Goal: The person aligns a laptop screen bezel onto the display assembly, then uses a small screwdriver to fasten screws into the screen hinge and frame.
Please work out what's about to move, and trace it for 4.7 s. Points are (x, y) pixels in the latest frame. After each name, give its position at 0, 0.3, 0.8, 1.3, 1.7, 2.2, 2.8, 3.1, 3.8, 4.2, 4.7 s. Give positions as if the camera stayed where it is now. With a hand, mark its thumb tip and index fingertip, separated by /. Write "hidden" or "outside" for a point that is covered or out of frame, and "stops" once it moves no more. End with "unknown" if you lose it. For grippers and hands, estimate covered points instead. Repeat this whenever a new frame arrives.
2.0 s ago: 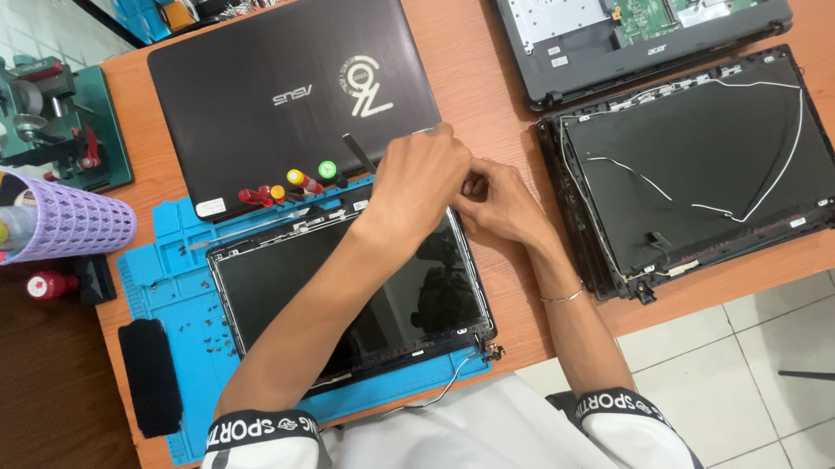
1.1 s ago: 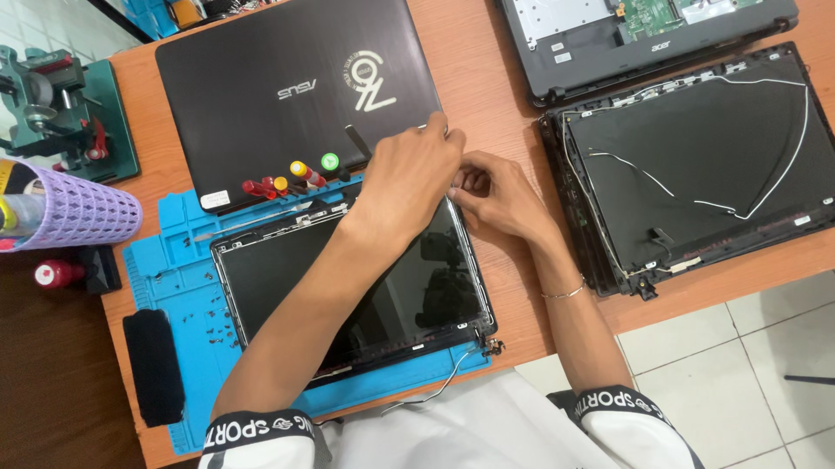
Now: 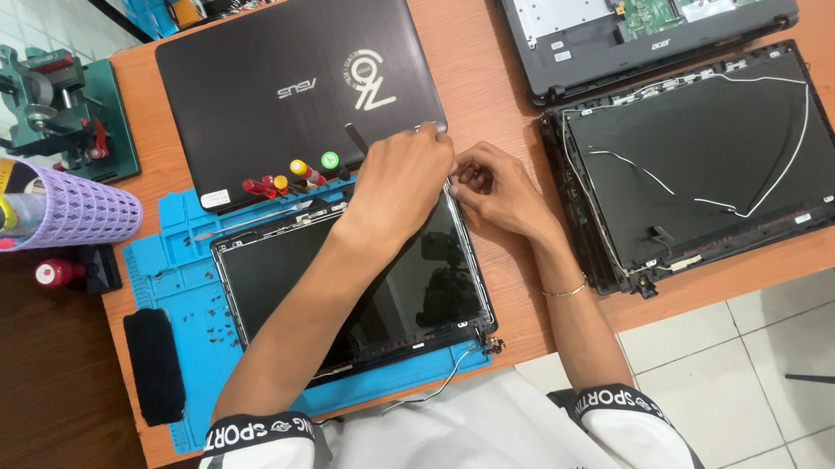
small yellow-green screwdriver: hidden hidden hidden hidden (345, 211) (177, 287) (139, 312) (143, 310) (133, 318) (156, 297) (191, 263)
left hand: (430, 168)/(431, 155) (425, 174)/(430, 154) (413, 169)/(422, 150) (413, 172)/(412, 158) (338, 213)/(324, 203) (174, 294)/(162, 290) (130, 323)/(135, 312) (134, 321)/(140, 311) (124, 329)/(130, 319) (142, 305)/(149, 300) (190, 262)/(187, 259)
right hand: (452, 191)/(454, 175) (453, 189)/(453, 173) (452, 190)/(449, 171) (451, 189)/(447, 165) (409, 217)/(403, 189) (306, 262)/(288, 236) (248, 288)/(210, 261) (237, 296)/(193, 271) (236, 294)/(197, 266) (263, 272)/(238, 240) (289, 267)/(266, 238)

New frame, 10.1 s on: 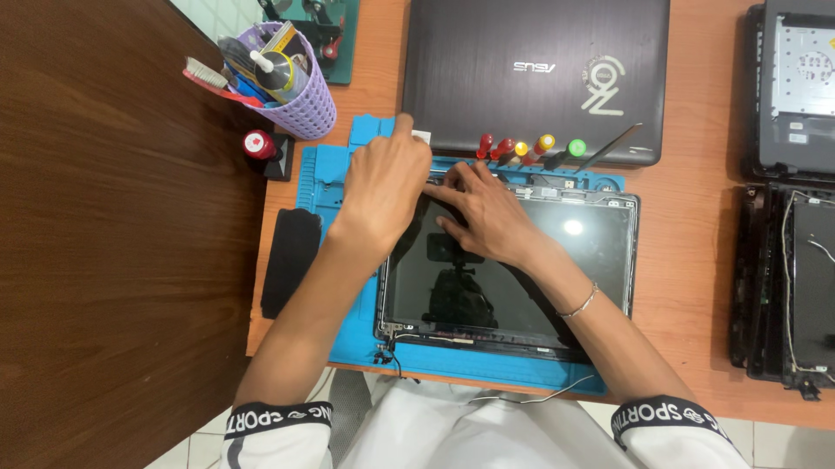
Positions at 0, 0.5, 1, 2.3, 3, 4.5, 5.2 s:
small yellow-green screwdriver: hidden hidden hidden hidden (306, 206) (376, 184) (381, 181)
left hand: (400, 172)/(401, 161) (392, 172)/(398, 156) (408, 170)/(400, 164) (384, 177)/(367, 172) (297, 201)/(289, 185) (373, 182)/(364, 174) (371, 182)/(367, 174)
right hand: (442, 223)/(424, 188) (442, 223)/(425, 188) (442, 224)/(425, 189) (426, 226)/(416, 190) (365, 233)/(342, 197) (422, 220)/(416, 186) (421, 220)/(421, 188)

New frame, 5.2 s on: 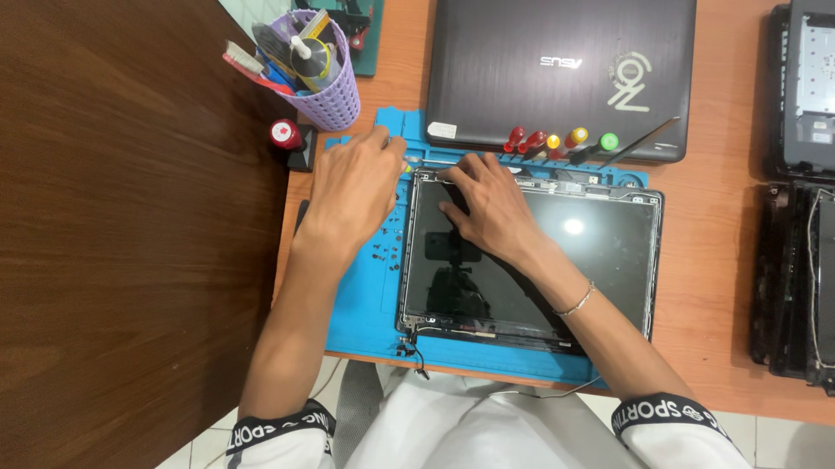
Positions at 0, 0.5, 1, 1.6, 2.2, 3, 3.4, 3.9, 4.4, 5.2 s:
left hand: (396, 168)/(392, 159) (385, 169)/(400, 150) (404, 162)/(412, 152) (402, 161)/(409, 156) (404, 163)/(411, 154) (413, 162)/(416, 141) (419, 161)/(418, 142) (426, 155)/(417, 150) (411, 164)/(410, 150) (427, 159)/(410, 156)

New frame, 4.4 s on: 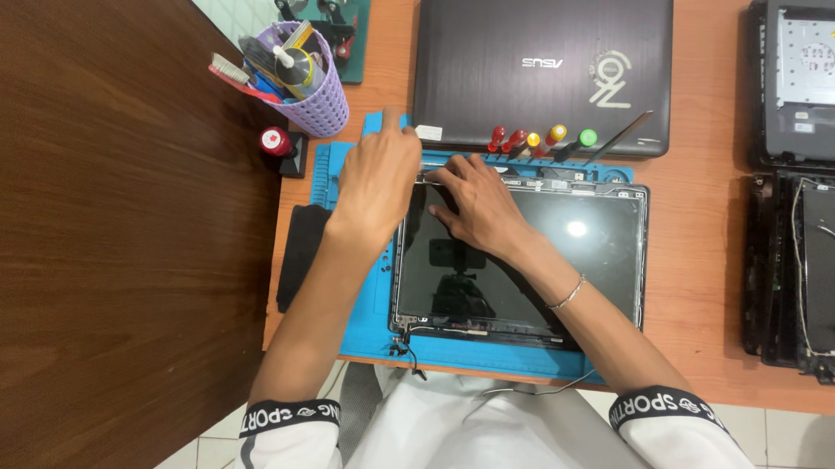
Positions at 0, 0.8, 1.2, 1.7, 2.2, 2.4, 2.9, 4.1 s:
small yellow-green screwdriver: hidden hidden hidden hidden (385, 177) (381, 177) (321, 198) (307, 212)
left hand: (399, 166)/(398, 152) (414, 160)/(397, 158) (410, 157)/(389, 157) (360, 176)/(355, 161) (383, 174)/(370, 166) (376, 175)/(363, 166) (306, 201)/(304, 183) (299, 213)/(289, 196)
right hand: (435, 212)/(433, 178) (434, 209)/(433, 179) (434, 211)/(433, 179) (423, 208)/(416, 173) (428, 207)/(426, 170) (428, 207)/(424, 169) (383, 215)/(367, 181) (376, 222)/(357, 187)

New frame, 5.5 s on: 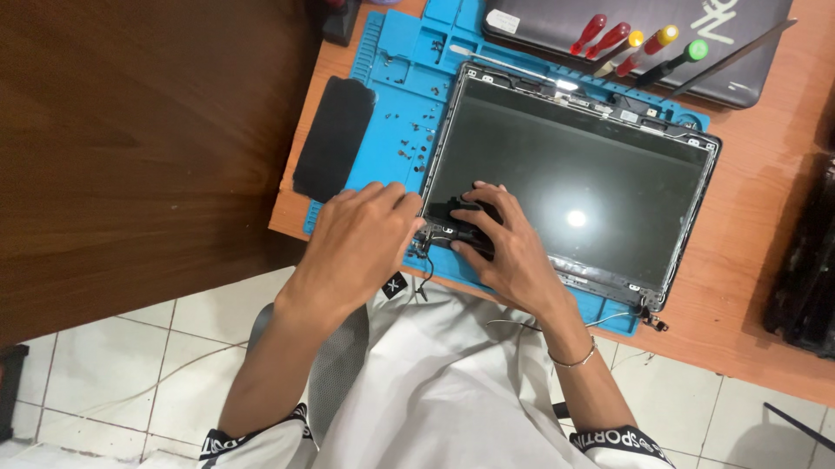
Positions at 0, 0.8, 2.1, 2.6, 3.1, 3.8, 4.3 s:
left hand: (417, 223)/(406, 219) (413, 229)/(423, 220) (423, 240)/(444, 218) (435, 230)/(444, 214) (435, 229)/(437, 221) (424, 238)/(437, 220) (437, 229)/(412, 231)

